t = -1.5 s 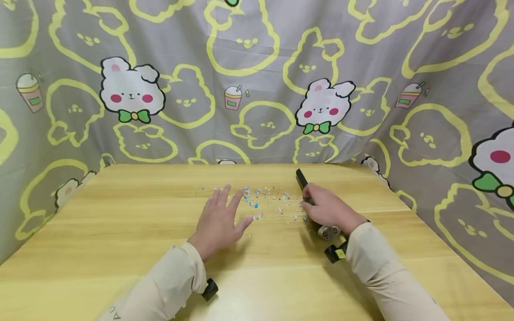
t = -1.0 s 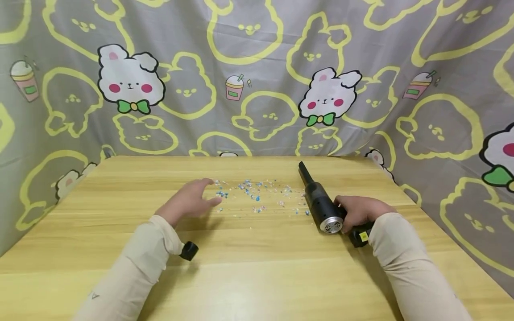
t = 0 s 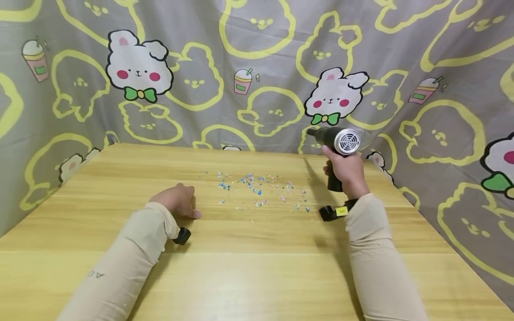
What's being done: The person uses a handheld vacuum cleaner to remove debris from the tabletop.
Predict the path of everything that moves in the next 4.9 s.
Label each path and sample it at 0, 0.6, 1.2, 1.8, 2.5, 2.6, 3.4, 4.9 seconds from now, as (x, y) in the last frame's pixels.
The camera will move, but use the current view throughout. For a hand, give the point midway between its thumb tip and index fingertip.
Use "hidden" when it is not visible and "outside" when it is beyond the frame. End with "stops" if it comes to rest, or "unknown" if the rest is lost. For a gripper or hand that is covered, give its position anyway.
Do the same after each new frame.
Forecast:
black handheld vacuum cleaner: (336, 141) (347, 142) (350, 151) (351, 155) (348, 157) (347, 157) (345, 156) (320, 160)
right hand: (326, 148) (339, 146) (343, 159) (344, 163) (340, 166) (339, 166) (337, 166) (314, 171)

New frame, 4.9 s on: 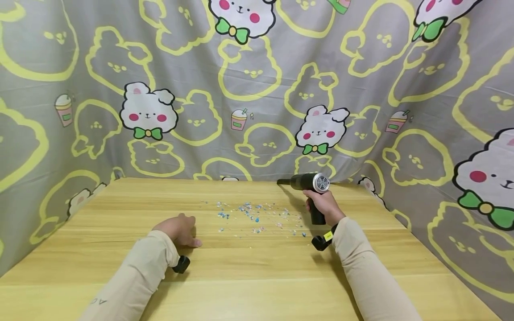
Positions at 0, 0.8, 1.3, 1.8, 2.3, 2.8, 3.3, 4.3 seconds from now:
black handheld vacuum cleaner: (309, 183) (306, 185) (309, 181) (310, 171) (305, 172) (287, 174) (276, 179) (270, 179)
left hand: (195, 236) (195, 236) (196, 235) (197, 236) (204, 217) (189, 178) (196, 214) (194, 229)
right hand: (305, 193) (301, 193) (305, 191) (306, 181) (302, 181) (285, 183) (273, 186) (268, 185)

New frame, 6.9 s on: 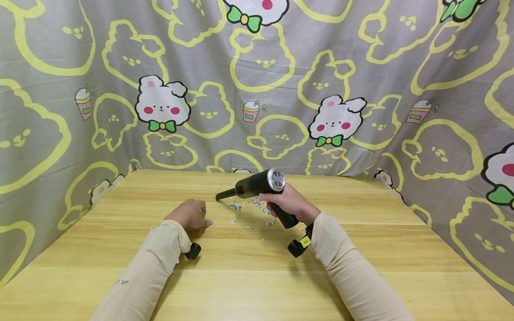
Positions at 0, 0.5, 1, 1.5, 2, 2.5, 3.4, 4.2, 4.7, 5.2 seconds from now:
black handheld vacuum cleaner: (259, 184) (258, 185) (259, 184) (266, 181) (263, 182) (262, 183) (260, 185) (270, 176) stops
right hand: (258, 192) (256, 194) (258, 192) (264, 190) (262, 191) (261, 191) (258, 195) (266, 184) (270, 187) (269, 187)

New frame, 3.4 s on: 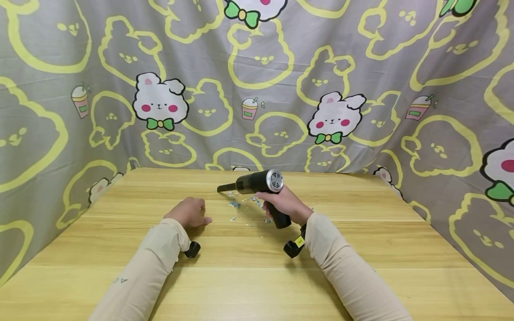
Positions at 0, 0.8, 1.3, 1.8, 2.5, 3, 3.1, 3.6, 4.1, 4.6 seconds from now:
black handheld vacuum cleaner: (259, 183) (268, 173) (272, 176) (270, 177) (280, 170) (287, 170) stops
right hand: (257, 193) (265, 182) (269, 185) (267, 185) (279, 178) (287, 179) stops

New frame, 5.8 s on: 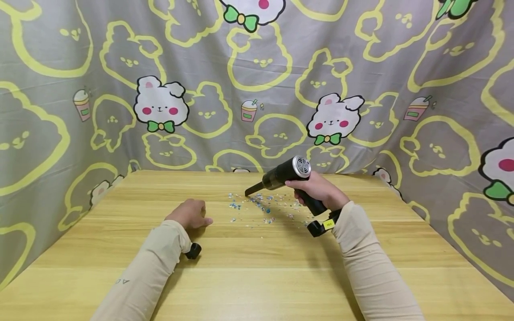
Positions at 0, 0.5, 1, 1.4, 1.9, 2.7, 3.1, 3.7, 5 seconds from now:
black handheld vacuum cleaner: (286, 173) (284, 173) (283, 173) (282, 174) (281, 175) (280, 175) (280, 175) (278, 175) (274, 177)
right hand: (286, 183) (285, 183) (284, 183) (283, 183) (282, 182) (280, 183) (279, 183) (277, 184) (274, 186)

